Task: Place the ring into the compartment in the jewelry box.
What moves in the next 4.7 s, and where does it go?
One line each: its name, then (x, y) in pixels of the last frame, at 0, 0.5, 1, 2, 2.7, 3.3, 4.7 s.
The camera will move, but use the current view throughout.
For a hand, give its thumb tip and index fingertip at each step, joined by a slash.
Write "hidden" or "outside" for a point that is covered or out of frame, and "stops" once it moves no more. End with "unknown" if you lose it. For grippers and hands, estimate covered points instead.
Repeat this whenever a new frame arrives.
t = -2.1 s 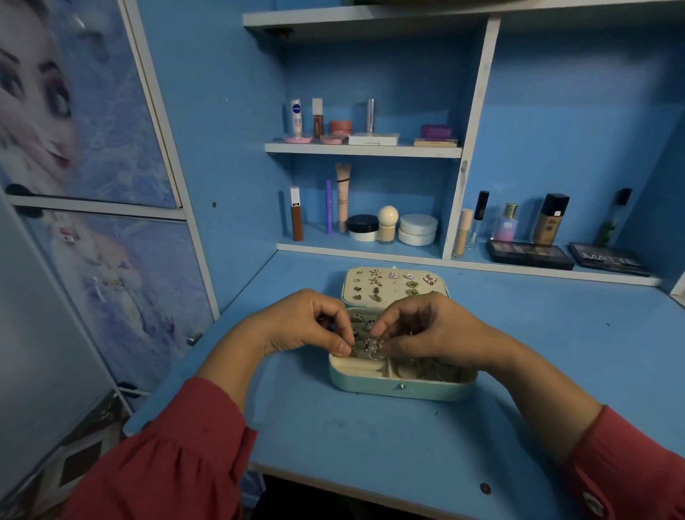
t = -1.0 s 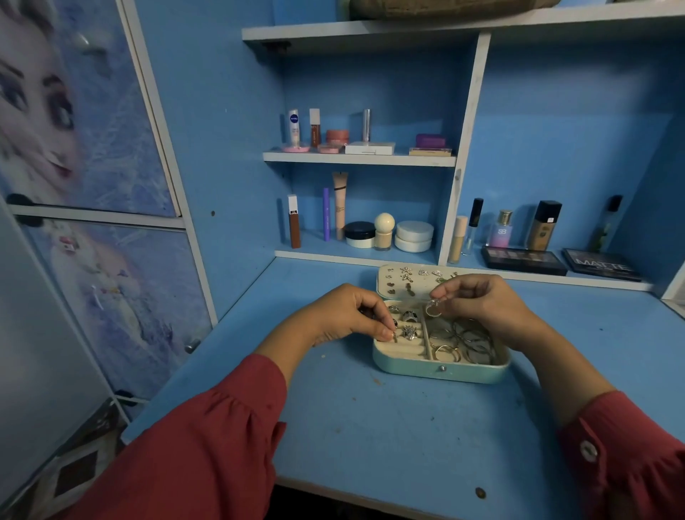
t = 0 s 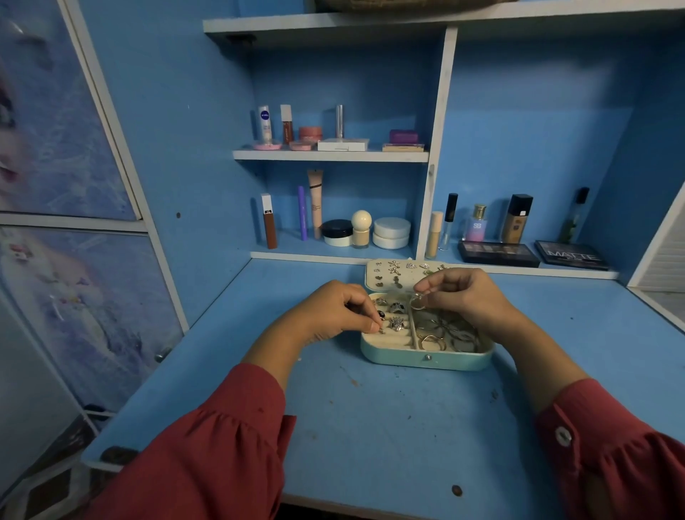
mint green jewelry box: (424, 324) (424, 324) (424, 324) (424, 324) (424, 324) (424, 324) (425, 307)
silver ring: (417, 302) (399, 322) (397, 335) (397, 341) stops
left hand: (379, 329)/(384, 323) (376, 330)/(378, 326) (378, 329)/(378, 326) (376, 331)/(377, 327) (377, 328)/(376, 309) (352, 272)/(354, 272) (364, 268)/(369, 249)
right hand: (419, 302)/(416, 291) (407, 325)/(400, 313) (401, 340)/(396, 330) (394, 336)/(392, 333) (391, 329)/(389, 326) (462, 270)/(462, 261) (467, 275)/(464, 281)

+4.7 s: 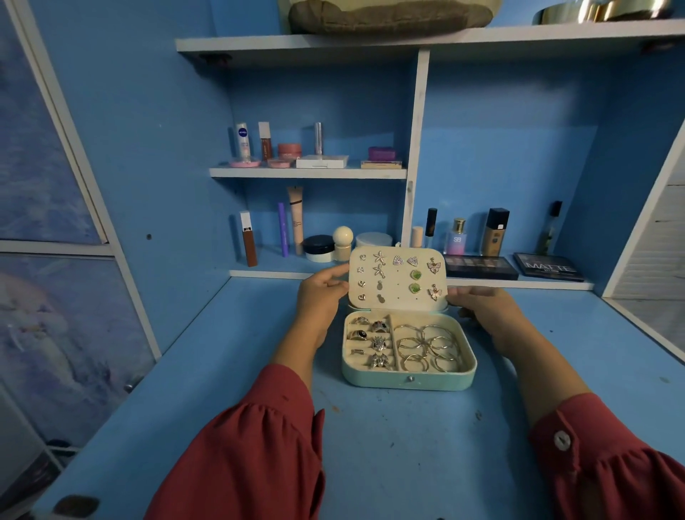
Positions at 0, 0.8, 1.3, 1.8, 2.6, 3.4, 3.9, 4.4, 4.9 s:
mint green jewelry box: (406, 327) (409, 339) (409, 341) (408, 340) (409, 339) (408, 337) (407, 333) (408, 322) (409, 320)
left hand: (345, 285)/(350, 266) (346, 305)/(348, 292) (338, 312)/(350, 305) (352, 315)/(351, 305) (385, 304)/(384, 306) (349, 276)/(354, 287) (339, 287)/(339, 303) (338, 273)/(349, 272) (337, 273)/(346, 267)
right hand: (448, 291)/(445, 297) (458, 308)/(455, 311) (460, 313)/(451, 312) (451, 315)/(451, 317) (450, 312)/(449, 316) (454, 303)/(446, 311) (456, 305)/(444, 302) (457, 293)/(449, 291) (463, 287)/(455, 290)

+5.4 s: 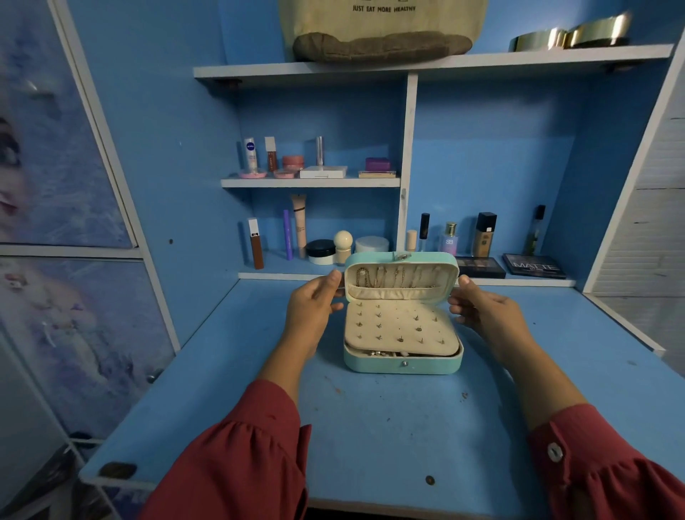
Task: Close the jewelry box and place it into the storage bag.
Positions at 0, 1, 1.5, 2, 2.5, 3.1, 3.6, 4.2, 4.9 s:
mint green jewelry box: (402, 316) (402, 333) (403, 332) (383, 303) (395, 293) (379, 285) (375, 280) (376, 293) (384, 298)
left hand: (334, 270)/(343, 273) (353, 310)/(344, 303) (352, 303)/(351, 291) (338, 288)/(347, 283) (371, 289)/(373, 291) (357, 282)/(355, 280) (341, 270)/(347, 273) (345, 272)/(351, 277) (370, 321)/(368, 280)
right hand: (460, 277)/(449, 295) (457, 320)/(446, 318) (454, 321)/(443, 302) (426, 287)/(414, 294) (425, 285)/(425, 285) (383, 308)/(382, 313) (380, 309)/(382, 312) (391, 332)/(390, 287) (396, 332)/(402, 290)

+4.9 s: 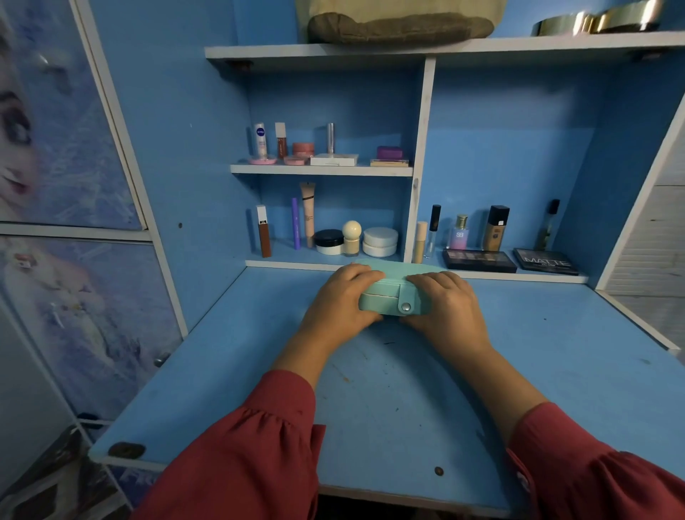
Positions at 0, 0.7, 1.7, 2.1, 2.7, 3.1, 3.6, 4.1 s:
mint green jewelry box: (394, 288) (390, 286) (406, 286) stops
left hand: (379, 311)/(378, 270) (387, 309)/(376, 266) (393, 309)/(381, 271) stops
right hand: (405, 323)/(412, 281) (401, 299)/(397, 280) (401, 276)/(419, 313) (402, 289)/(407, 300) (400, 295)/(402, 299) (404, 288)/(418, 299) (404, 293)/(408, 294) (405, 295)/(408, 299)

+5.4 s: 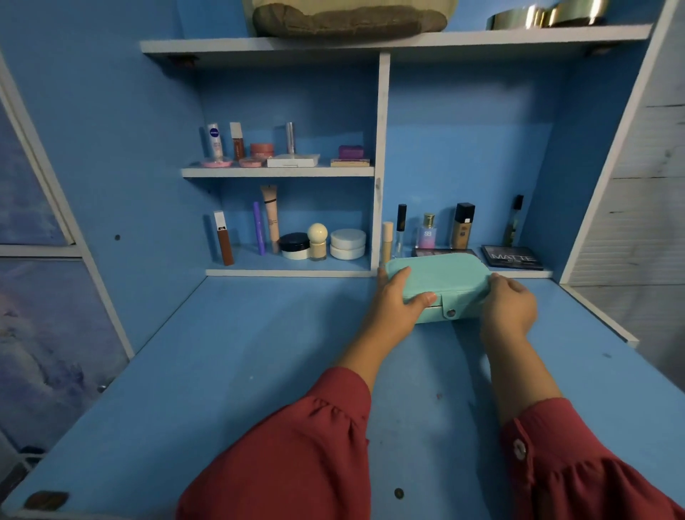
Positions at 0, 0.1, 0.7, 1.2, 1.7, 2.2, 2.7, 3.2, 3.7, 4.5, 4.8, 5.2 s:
beige zippered tote bag: (349, 18) (349, 18) (349, 18) (349, 18) outside outside outside outside (325, 191) (327, 272) (303, 293) (288, 300)
left hand: (431, 294)/(407, 269) (438, 293)/(415, 268) (424, 288)/(408, 265) (346, 90)/(334, 73) outside (294, 4)/outside outside (238, 84)/(200, 23) (241, 268)/(222, 222) (235, 277)/(216, 260) (259, 111)/(269, 189) (271, 195)/(266, 187)
right hand: (498, 277)/(487, 277) (506, 278)/(495, 279) (500, 272)/(497, 272) (432, 82)/(438, 72) outside outside outside (439, 43)/(495, 6) (407, 259)/(426, 226) (422, 171)/(409, 192) (347, 186)/(351, 217) (325, 195)/(349, 207)

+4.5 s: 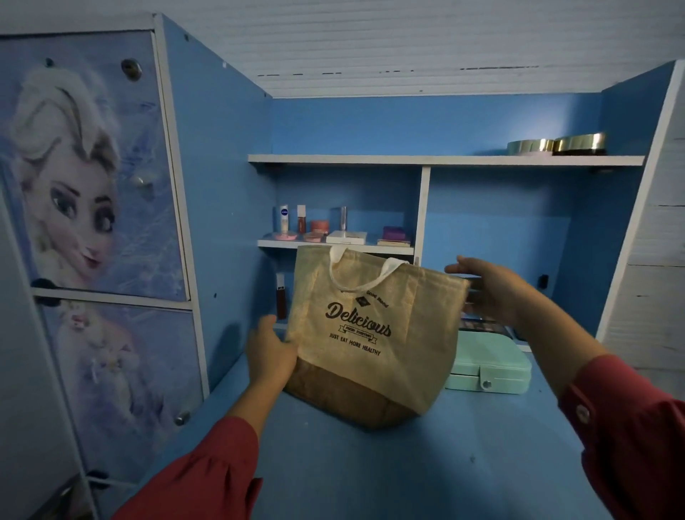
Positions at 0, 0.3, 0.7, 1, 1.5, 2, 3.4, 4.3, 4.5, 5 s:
beige zippered tote bag: (369, 335) (355, 353) (340, 357) (340, 340) (341, 339) (346, 354) (346, 339) (359, 338) (356, 334) (364, 341)
left hand: (295, 333)/(280, 318) (340, 219)/(335, 269) (336, 272)/(330, 265) (345, 258)/(343, 262) (362, 286)/(370, 299) (383, 307)/(387, 318) (370, 293)/(374, 303) (345, 263)/(353, 268) (341, 247)/(348, 255) (363, 264)/(370, 262)
right hand: (456, 260)/(444, 275) (396, 272)/(397, 294) (379, 277)/(395, 285) (387, 294)/(379, 298) (407, 330)/(405, 323) (428, 325)/(432, 341) (324, 394)/(320, 389) (318, 373)/(320, 360) (323, 376)/(323, 363) (327, 378)/(327, 358)

